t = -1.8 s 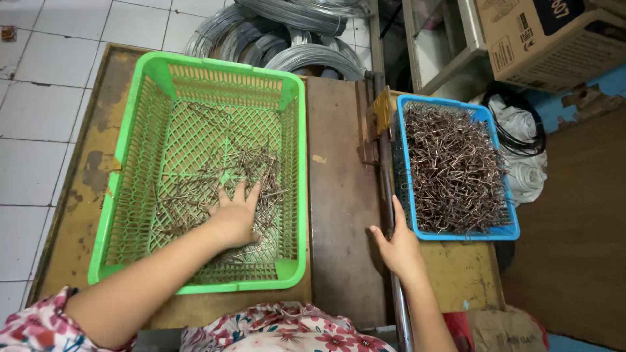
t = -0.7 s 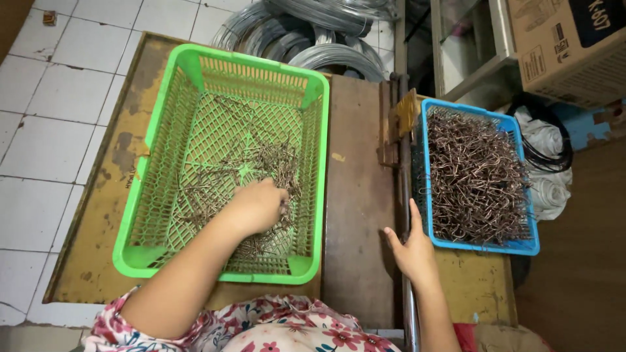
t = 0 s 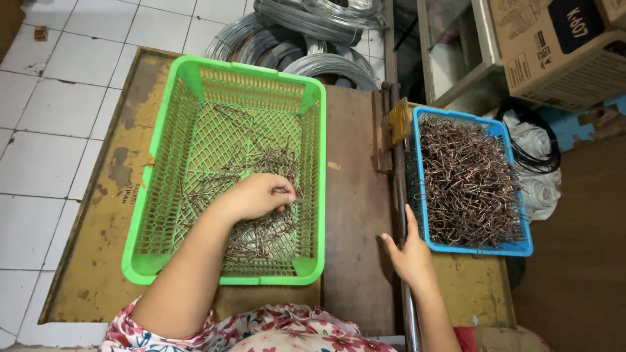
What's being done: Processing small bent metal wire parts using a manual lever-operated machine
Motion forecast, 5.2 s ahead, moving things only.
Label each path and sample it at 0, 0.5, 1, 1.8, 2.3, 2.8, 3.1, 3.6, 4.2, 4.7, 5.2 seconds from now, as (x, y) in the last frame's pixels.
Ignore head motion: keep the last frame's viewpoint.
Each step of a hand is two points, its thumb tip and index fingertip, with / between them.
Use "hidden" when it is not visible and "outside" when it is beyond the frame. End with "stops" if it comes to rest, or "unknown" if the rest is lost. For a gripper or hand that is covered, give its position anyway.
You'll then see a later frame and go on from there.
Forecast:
long steel lever handle: (402, 225) (401, 225) (400, 223) (400, 217) (402, 216) (405, 214) (406, 212) (421, 212) (420, 212) (417, 212) (413, 214)
small bent copper wire piece: (291, 197) (284, 193) (284, 165) (376, 133) (369, 129) (375, 137) (375, 140) (381, 139) (385, 144) stops
left hand: (291, 200)/(293, 199) (283, 195)/(283, 199) (273, 174)/(293, 156) (370, 135)/(376, 129) (367, 129)/(367, 122) (367, 133)/(361, 127) (367, 137)/(359, 131) (379, 139)/(373, 132) (382, 148)/(381, 137) (377, 145)/(382, 139) (378, 145)/(382, 139)
right hand: (384, 237)/(407, 205) (381, 239)/(406, 206) (386, 239)/(406, 205) (390, 240)/(407, 206) (391, 240)/(407, 207) (394, 240)/(411, 205) (396, 241)/(412, 205) (410, 238)/(424, 198) (410, 239)/(425, 201) (405, 240)/(421, 201) (402, 239)/(421, 204)

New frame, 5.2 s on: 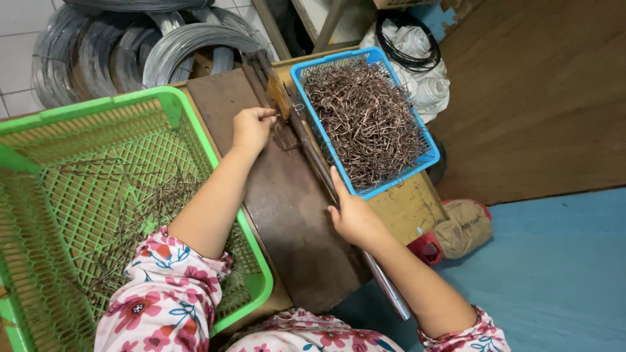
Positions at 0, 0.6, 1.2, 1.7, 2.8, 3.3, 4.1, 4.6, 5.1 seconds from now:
long steel lever handle: (330, 182) (331, 191) (335, 195) (331, 196) (331, 194) (321, 182) (341, 172) (321, 184) (321, 185)
small bent copper wire piece: (283, 113) (280, 120) (280, 120) (280, 120) (280, 120) (280, 125) (280, 133) (263, 167) hidden
left hand: (274, 119)/(275, 111) (369, 167)/(369, 136) (370, 167)/(370, 135) (366, 171)/(370, 135) (360, 168)/(365, 129) (265, 133)/(254, 111) (271, 134)/(271, 131) (256, 161)/(246, 164) (267, 135)/(228, 83)
right hand: (330, 211)/(333, 168) (329, 208)/(336, 188) (332, 210)/(337, 184) (332, 207)/(334, 191) (324, 206)/(332, 191) (325, 214)/(325, 175) (336, 206)/(337, 159) (317, 218)/(324, 178) (318, 219)/(324, 180)

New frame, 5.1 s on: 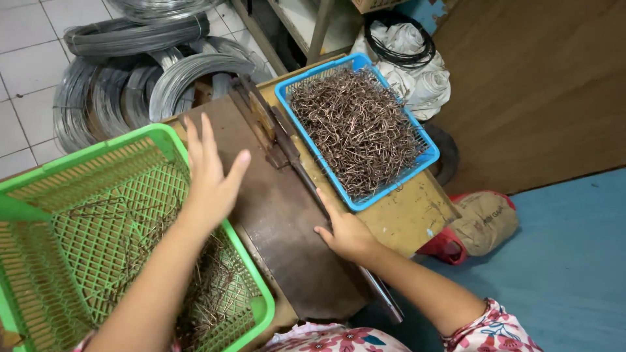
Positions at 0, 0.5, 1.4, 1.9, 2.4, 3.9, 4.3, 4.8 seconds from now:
long steel lever handle: (316, 196) (316, 198) (325, 190) (329, 194) (328, 194) (329, 197) (323, 197) (322, 194)
small bent copper wire piece: hidden hidden hidden hidden (156, 232) (180, 226) (200, 188) (251, 137)
left hand: (247, 156)/(203, 111) (240, 224)/(193, 190) (235, 281)/(191, 242) (219, 272)/(202, 246) (156, 233)/(157, 221) (184, 232)/(171, 216) (202, 212)/(198, 196) (248, 139)/(251, 130)
right hand: (317, 230)/(319, 190) (320, 226)/(317, 188) (327, 214)/(326, 174) (325, 215)/(326, 176) (323, 216)/(324, 176) (325, 215)/(323, 178) (324, 218)/(321, 180) (326, 220)/(324, 180)

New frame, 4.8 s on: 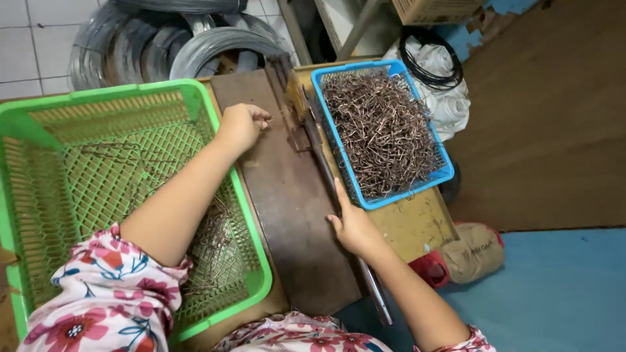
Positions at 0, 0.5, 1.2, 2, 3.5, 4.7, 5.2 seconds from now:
long steel lever handle: (332, 192) (342, 189) (343, 187) (343, 188) (343, 202) (342, 204) (338, 206)
small bent copper wire piece: (270, 121) (280, 118) (276, 119) (290, 118) (301, 120) stops
left hand: (266, 123)/(271, 115) (264, 126)/(267, 118) (260, 125)/(264, 119) (279, 123)/(282, 117) (376, 178)/(376, 145) (380, 179)/(376, 143) (374, 180)/(374, 144)
right hand: (330, 218)/(336, 179) (340, 219)/(343, 176) (341, 219)/(343, 177) (340, 222)/(342, 178) (335, 217)/(340, 199) (336, 218)/(342, 194) (333, 221)/(338, 203)

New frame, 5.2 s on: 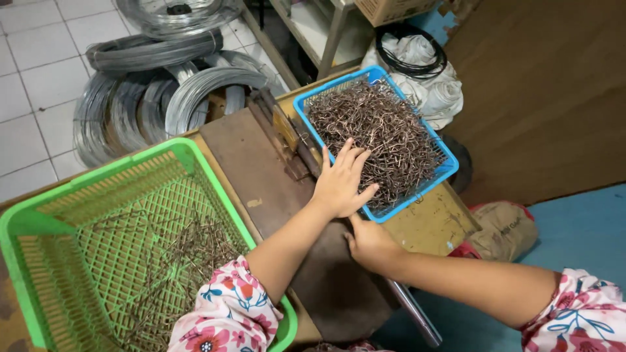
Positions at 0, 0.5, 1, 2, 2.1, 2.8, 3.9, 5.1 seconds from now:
long steel lever handle: (348, 221) (348, 221) (349, 220) (345, 217) (347, 221) (336, 208) (348, 209) (336, 212)
small bent copper wire piece: (294, 151) (294, 151) (294, 151) hidden hidden (285, 150) (281, 155) hidden
left hand: (378, 188)/(370, 152) (376, 189)/(372, 146) (376, 189)/(371, 145) (372, 190)/(370, 148) (371, 190)/(369, 151) (281, 153)/(282, 146) (278, 157)/(277, 155) (305, 136)/(316, 131)
right hand: (347, 236)/(348, 216) (347, 234)/(350, 218) (349, 230)/(349, 214) (346, 230)/(346, 211) (346, 231)/(345, 211) (343, 237)/(338, 197) (348, 238)/(339, 192) (340, 235)/(336, 201)

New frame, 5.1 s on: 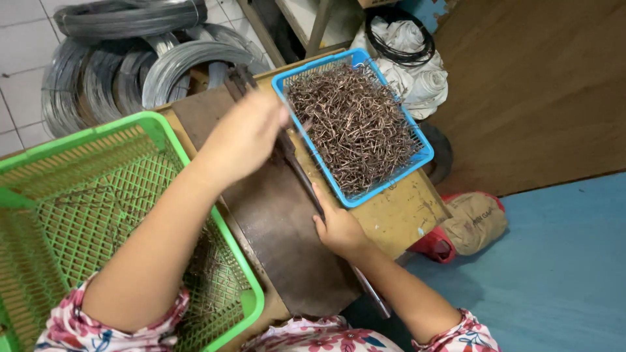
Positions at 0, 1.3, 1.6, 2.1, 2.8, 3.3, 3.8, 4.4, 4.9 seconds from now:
long steel lever handle: (312, 195) (316, 194) (318, 183) (321, 187) (323, 191) (323, 190) (322, 192) (321, 197) (318, 197)
small bent copper wire piece: hidden hidden hidden hidden hidden (166, 224) (152, 218) (163, 216) (173, 200)
left hand: (278, 115)/(290, 111) (206, 257)/(163, 230) (217, 281)/(175, 251) (178, 286)/(187, 264) (180, 257)/(176, 254) (172, 228)/(173, 229) (141, 219)/(136, 210) (156, 220)/(163, 204) (179, 210)/(172, 196)
right hand: (315, 218)/(313, 184) (319, 216)/(318, 178) (321, 212)/(319, 172) (323, 211)/(321, 173) (322, 211)/(320, 174) (322, 210)/(321, 173) (320, 211)/(318, 174) (318, 215)/(315, 175) (319, 215)/(314, 178)

